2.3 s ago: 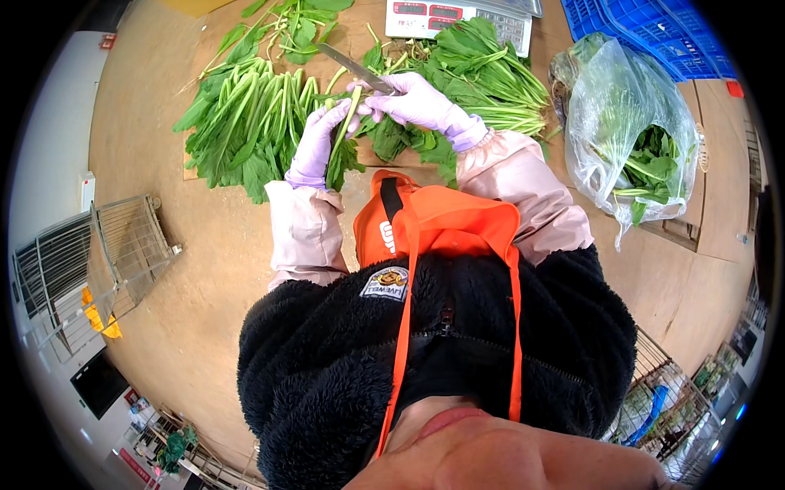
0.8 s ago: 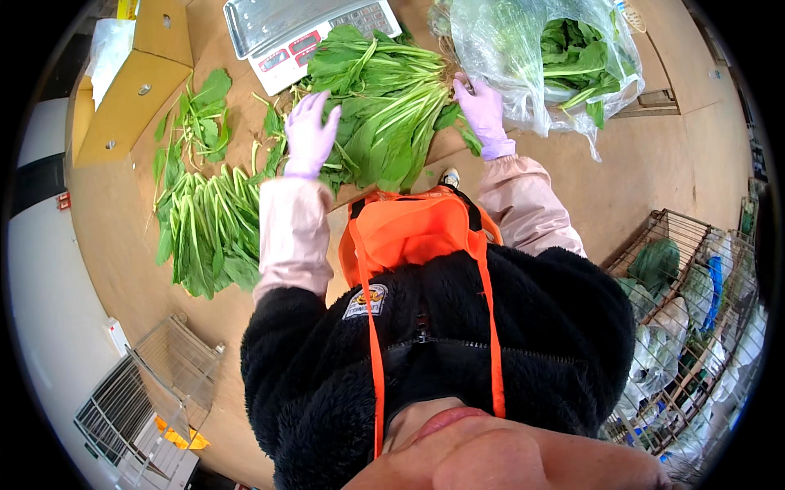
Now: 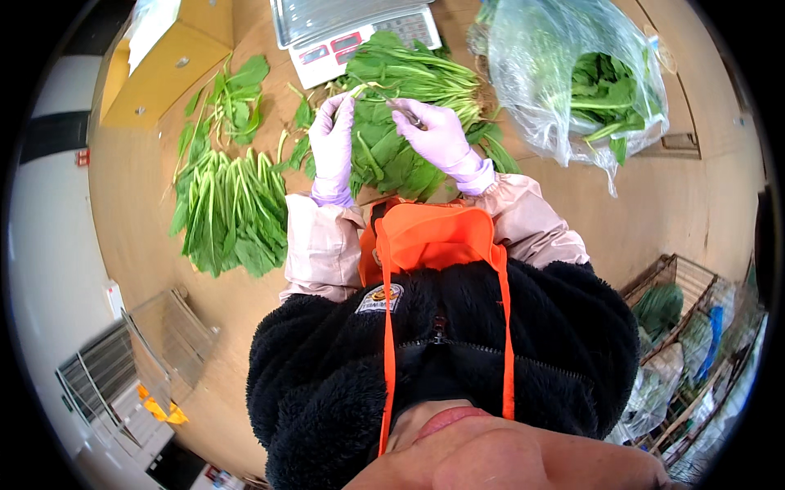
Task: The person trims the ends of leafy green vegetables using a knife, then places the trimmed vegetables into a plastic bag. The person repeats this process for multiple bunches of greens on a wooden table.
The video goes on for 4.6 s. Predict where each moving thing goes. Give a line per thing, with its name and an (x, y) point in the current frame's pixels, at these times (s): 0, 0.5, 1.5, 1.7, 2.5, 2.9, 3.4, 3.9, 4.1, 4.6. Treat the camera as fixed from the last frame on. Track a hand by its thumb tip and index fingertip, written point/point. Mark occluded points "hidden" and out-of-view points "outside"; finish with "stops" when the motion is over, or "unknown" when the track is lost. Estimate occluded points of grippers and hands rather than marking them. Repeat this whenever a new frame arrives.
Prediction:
knife with wooden handle: (401, 109) (321, 115) (363, 113) (415, 101) (503, 114) (394, 110) (348, 137) (318, 111) (337, 86) (303, 114)
leafy green vegetable: (347, 113) (329, 173) (281, 213) hidden hidden hidden hidden hidden hidden hidden
leafy green vegetable: hidden hidden hidden hidden (419, 57) (340, 143) (314, 178) (315, 174) stops
left hand: (349, 103)/(351, 95) (306, 157)/(317, 146) (248, 193)/(222, 193) (292, 157)/(266, 147) (444, 69)/(443, 49) (354, 117)/(354, 108) (324, 158)/(321, 146) (294, 148)/(309, 135) (279, 147)/(299, 130) (290, 150)/(295, 137)
right hand: (396, 118)/(394, 105) (323, 137)/(323, 140) (358, 134)/(350, 135) (404, 119)/(396, 120) (489, 129)/(480, 126) (384, 118)/(383, 110) (339, 145)/(344, 141) (312, 134)/(310, 133) (315, 108)/(314, 110) (295, 140)/(298, 131)

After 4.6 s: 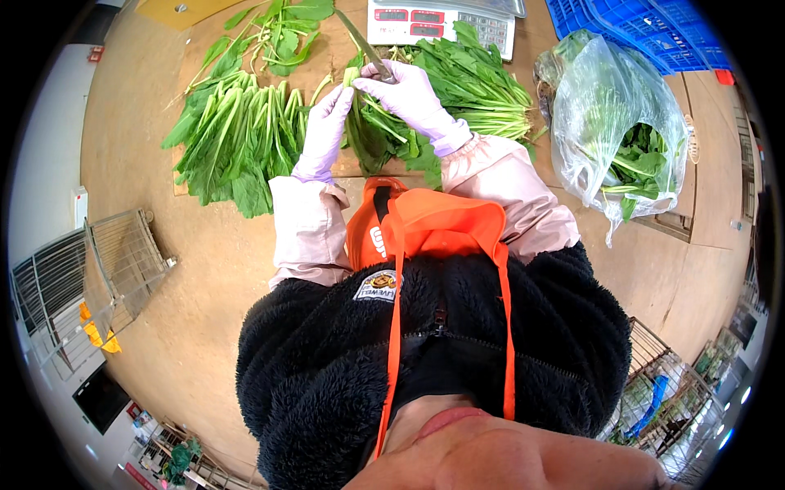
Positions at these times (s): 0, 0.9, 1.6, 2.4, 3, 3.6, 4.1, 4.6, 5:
knife with wooden handle: (377, 62) (409, 65) (536, 111) (533, 128) (517, 129) (521, 108) (435, 103) (431, 109) (412, 77)
leafy green vegetable: (358, 122) (195, 130) hidden hidden hidden hidden hidden hidden hidden
leafy green vegetable: hidden hidden hidden (490, 98) (481, 90) (426, 85) (398, 117) (382, 120) (383, 118)
left hand: (349, 92)/(355, 82) (221, 96)/(205, 84) (401, 86)/(396, 62) (504, 115)/(502, 105) (503, 103)/(495, 86) (436, 67)/(434, 47) (414, 105)/(417, 84) (406, 107)/(397, 90) (392, 91)/(387, 77)
right hand: (358, 84)/(362, 78) (403, 81)/(401, 74) (528, 118)/(531, 110) (521, 134)/(521, 128) (501, 133)/(498, 122) (505, 108)/(502, 99) (437, 112)/(436, 105) (426, 113)/(427, 106) (410, 88)/(408, 89)

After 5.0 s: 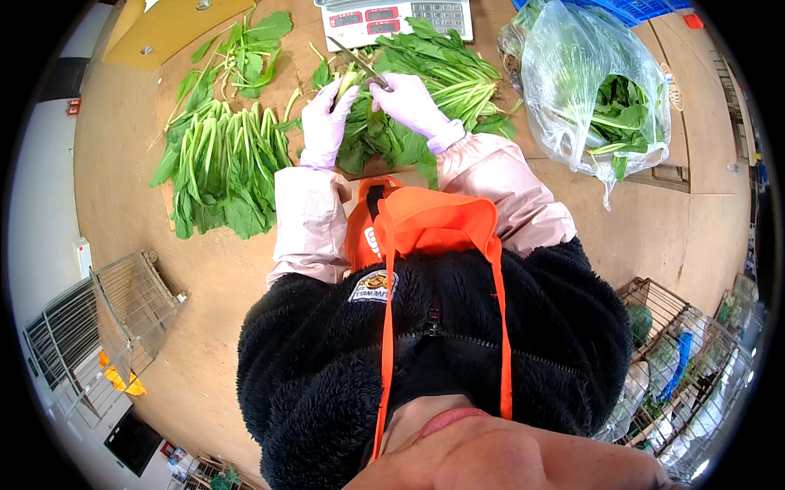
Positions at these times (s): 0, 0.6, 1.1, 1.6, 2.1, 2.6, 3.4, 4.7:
knife with wooden handle: (373, 75) (393, 75) (448, 80) (503, 97) (493, 89) (495, 94) (491, 100) (349, 74)
leafy green vegetable: (352, 120) (241, 135) (213, 158) hidden hidden hidden hidden hidden
loose green leaf with stalk: hidden hidden hidden (369, 93) (387, 84) (352, 84) (351, 84) hidden
leafy green vegetable: hidden hidden hidden hidden hidden hidden (438, 64) (329, 127)
left hand: (355, 92)/(348, 79) (191, 102)/(210, 78) (219, 130)/(184, 130) (437, 110)/(434, 89) (449, 86)/(446, 76) (381, 76)/(377, 69) (454, 61)/(452, 55) (328, 103)/(330, 90)
right hand: (373, 86)/(372, 87) (389, 92)/(385, 92) (435, 93)/(428, 91) (486, 102)/(487, 103) (478, 94)/(475, 93) (482, 99)/(478, 99) (481, 105)/(478, 100) (337, 94)/(340, 95)

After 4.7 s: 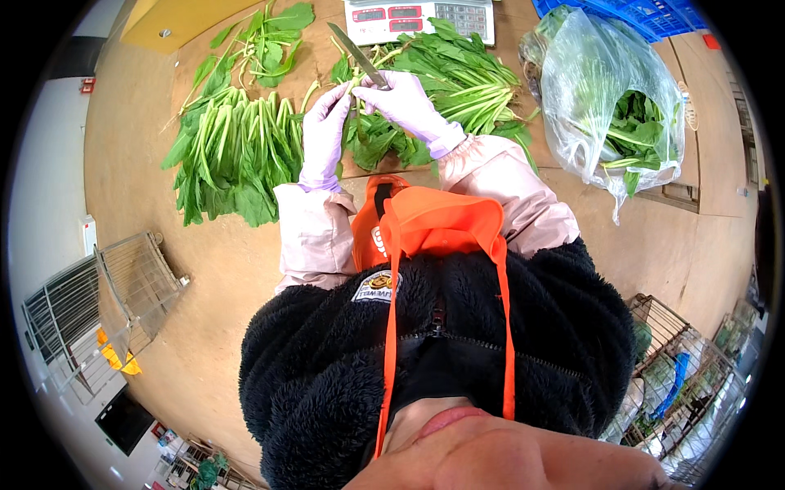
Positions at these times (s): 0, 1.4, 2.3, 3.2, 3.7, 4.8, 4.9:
knife with wooden handle: (370, 71) (513, 108) (506, 68) (491, 74) (499, 72) (448, 105) (444, 108)
handful of leafy greens: hidden (474, 108) (451, 97) (455, 98) (455, 98) (367, 109) (364, 112)
left hand: (348, 98)/(350, 85) (484, 100)/(475, 80) (436, 54)/(435, 51) (409, 28)/(420, 29) (461, 68)/(459, 58) (406, 91)/(396, 72) (404, 94)/(395, 76)
right hand: (358, 90)/(360, 91) (497, 116)/(499, 114) (487, 74)/(493, 68) (470, 69)/(473, 71) (473, 73)/(472, 70) (441, 102)/(442, 93) (432, 105)/(435, 99)

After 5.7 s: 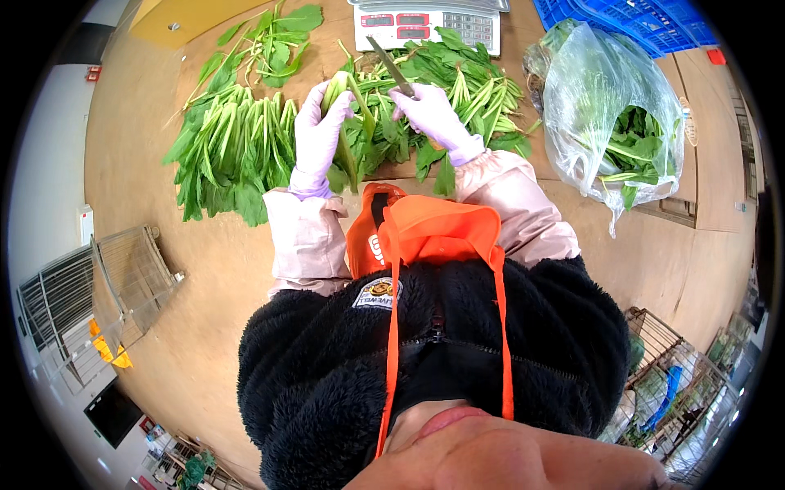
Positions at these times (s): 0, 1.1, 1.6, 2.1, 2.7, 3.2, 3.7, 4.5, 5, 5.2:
knife with wooden handle: (399, 77) (491, 99) (496, 89) (440, 91) (399, 86) (453, 84) (474, 92) (432, 95) (426, 68) (425, 64)
handful of leafy greens: (341, 126) (346, 147) (377, 140) (379, 119) (348, 126) (325, 138) (391, 128) (370, 121) (389, 118) (387, 117)
left hand: (347, 97)/(344, 84) (354, 101)/(362, 97) (401, 105)/(407, 98) (402, 99)/(392, 84) (382, 113)/(377, 90) (316, 98)/(319, 89) (420, 104)/(420, 93) (400, 118)/(404, 91) (397, 100)/(390, 83) (393, 89)/(384, 78)
right hand: (393, 96)/(394, 101) (473, 98)/(495, 103) (471, 97)/(491, 91) (428, 108)/(429, 92) (399, 101)/(400, 101) (444, 97)/(459, 89) (451, 108)/(453, 101) (439, 108)/(441, 105) (407, 86)/(408, 82) (407, 81)/(410, 70)

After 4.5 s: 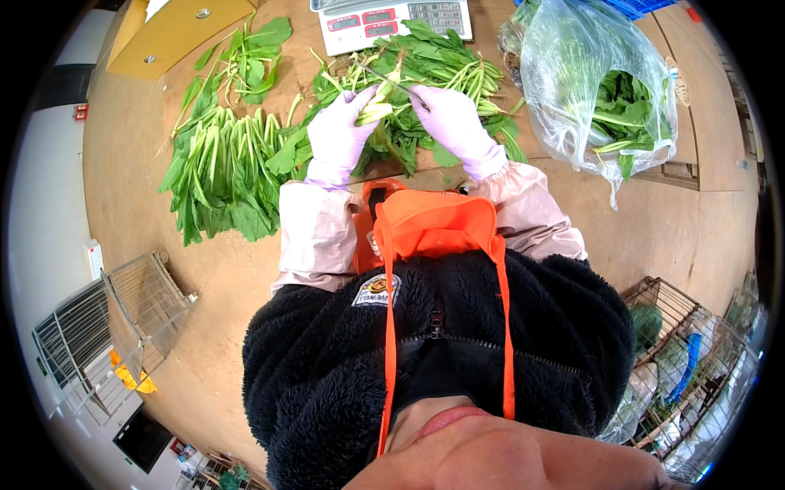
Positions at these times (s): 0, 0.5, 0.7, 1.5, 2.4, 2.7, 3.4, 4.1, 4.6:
knife with wooden handle: (405, 89) (393, 64) (392, 60) (368, 72) (399, 97) (406, 95) (479, 87) (447, 88) (418, 77)
handful of leafy greens: (346, 125) (365, 119) (362, 119) (332, 116) (227, 175) (269, 162) stops
leafy green vegetable: hidden hidden hidden hidden hidden hidden (459, 121) (419, 103) (370, 97)
left hand: (375, 118)/(374, 91) (370, 101)/(362, 85) (364, 90)/(354, 80) (321, 76)/(317, 65) (201, 144)/(193, 136) (290, 137)/(249, 125) (305, 142)/(269, 130) (424, 69)/(424, 60) (393, 85)/(386, 77)
right hand: (413, 102)/(415, 98) (375, 85)/(378, 80) (375, 80)/(378, 68) (355, 99)/(358, 78) (393, 108)/(396, 115) (401, 106)/(401, 111) (464, 97)/(486, 95) (427, 105)/(431, 86) (415, 89)/(422, 90)

